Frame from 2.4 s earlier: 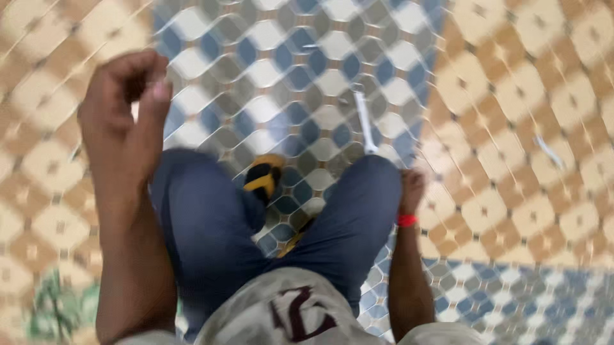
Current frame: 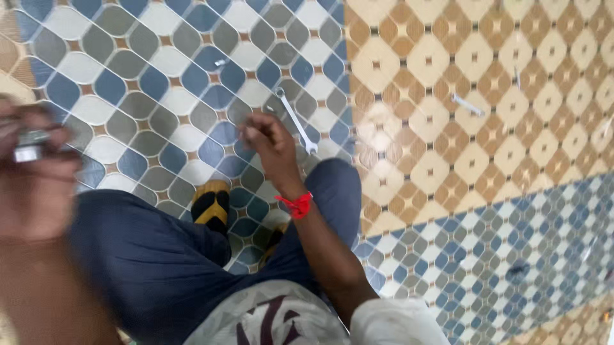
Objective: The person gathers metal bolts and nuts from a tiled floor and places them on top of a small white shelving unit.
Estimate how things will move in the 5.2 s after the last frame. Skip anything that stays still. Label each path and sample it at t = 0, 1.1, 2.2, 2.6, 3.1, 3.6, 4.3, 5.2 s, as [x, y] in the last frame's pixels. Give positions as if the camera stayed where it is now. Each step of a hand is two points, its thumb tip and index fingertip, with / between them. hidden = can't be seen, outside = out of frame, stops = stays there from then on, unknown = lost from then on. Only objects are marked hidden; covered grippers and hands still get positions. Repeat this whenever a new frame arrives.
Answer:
handful of metal sockets and bolts: [31, 147] [254, 163] [260, 160] [268, 158] [227, 108] hidden hidden hidden
small silver socket: [220, 63] [220, 63] [220, 63] [220, 63] [220, 63] [220, 63] [209, 69] [198, 86]
left hand: [6, 150]/[28, 137] [241, 148]/[253, 149] [247, 143]/[258, 153] [256, 140]/[269, 146] [240, 101]/[237, 104] [215, 73]/[211, 72] [209, 70]/[198, 61] [206, 83]/[198, 81]
right hand: [253, 135]/[251, 123] [269, 136]/[270, 129] [344, 137]/[346, 138] [282, 148]/[280, 143] [278, 161]/[269, 142] [318, 177]/[316, 155] [345, 170]/[346, 152] [336, 165]/[335, 150]

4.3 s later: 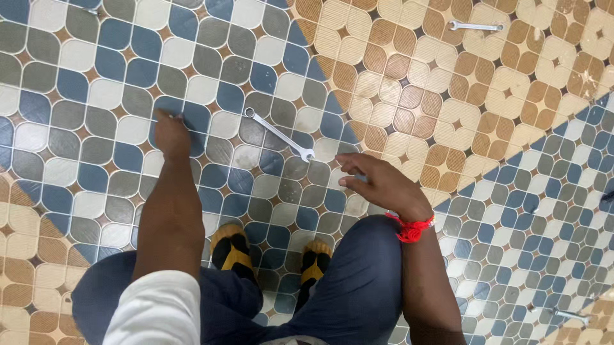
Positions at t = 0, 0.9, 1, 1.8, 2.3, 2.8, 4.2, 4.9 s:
large silver combination wrench: [279, 134] [279, 134] [279, 134] [267, 141] hidden hidden hidden outside
handful of metal sockets and bolts: hidden hidden hidden [273, 198] outside hidden outside outside
small silver socket: [177, 116] [173, 139] [172, 136] hidden hidden hidden hidden hidden
left hand: [179, 116]/[165, 112] [181, 131]/[173, 131] [184, 128]/[185, 132] [271, 178]/[279, 183] outside unknown
right hand: [340, 182]/[336, 158] [330, 176]/[325, 156] [320, 173]/[315, 154] [273, 160]/[281, 157] unknown

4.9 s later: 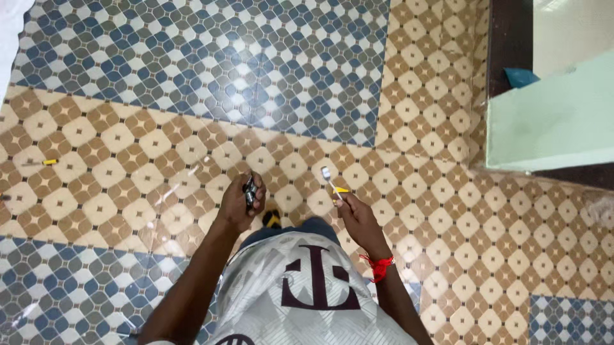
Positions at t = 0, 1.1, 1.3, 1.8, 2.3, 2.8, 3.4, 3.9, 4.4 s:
large silver combination wrench: [335, 190] outside outside outside outside outside outside outside outside
handful of metal sockets and bolts: [249, 193] outside outside outside outside outside outside outside outside
left hand: [247, 173]/[256, 184] outside outside outside outside outside outside outside outside
right hand: [337, 204]/[331, 199] outside outside outside outside outside outside outside outside

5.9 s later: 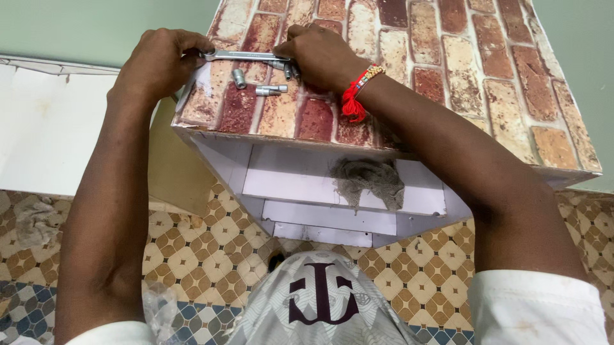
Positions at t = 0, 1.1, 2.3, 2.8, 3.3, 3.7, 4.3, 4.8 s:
large silver combination wrench: [255, 57] [271, 56] [271, 56] [271, 56] hidden hidden hidden hidden
handful of metal sockets and bolts: [266, 80] [265, 85] [271, 68] [271, 68] hidden hidden hidden hidden
left hand: [201, 59]/[209, 49] [257, 98]/[246, 63] [252, 152]/[258, 151] [328, 262]/[333, 263] [415, 336]/[418, 335] outside outside outside
right hand: [298, 62]/[277, 52] [287, 81]/[271, 69] [367, 162]/[353, 152] [363, 274]/[359, 265] outside outside outside outside

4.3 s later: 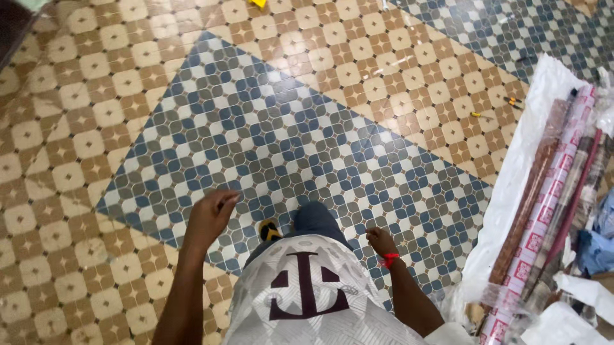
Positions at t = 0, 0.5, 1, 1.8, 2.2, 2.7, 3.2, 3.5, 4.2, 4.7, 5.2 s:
few small metal bolts and bits: [233, 198] [283, 65] outside outside outside outside outside outside outside outside outside
left hand: [235, 199]/[236, 193] [292, 62]/[291, 62] outside outside outside outside outside outside outside outside outside/[267, 0]
right hand: [364, 232]/[361, 229] [361, 142]/[361, 141] [353, 51]/[353, 53] outside outside [269, 5]/[266, 3] [271, 4]/[271, 5] [274, 3]/[273, 2] [269, 6]/[271, 3] [266, 13]/[267, 10] [265, 8]/[267, 7]

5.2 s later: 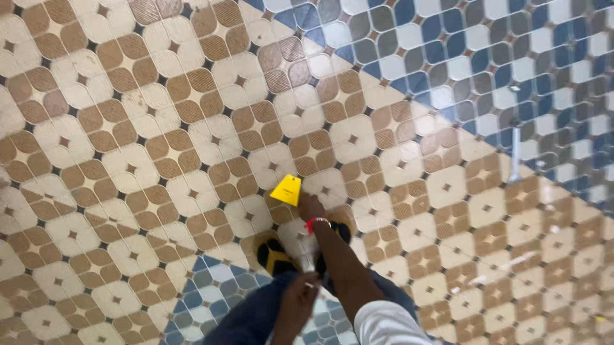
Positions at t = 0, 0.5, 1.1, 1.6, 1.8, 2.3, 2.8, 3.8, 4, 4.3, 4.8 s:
few small metal bolts and bits: [309, 286] [310, 341] outside hidden hidden hidden outside outside outside outside outside
thin metal rod: hidden [312, 28] [312, 28] [312, 28] [312, 28] [312, 28] [312, 28] [312, 28] outside outside outside
left hand: [317, 289]/[314, 279] [283, 324]/[312, 316] outside unknown
right hand: [301, 206]/[303, 198] outside unknown

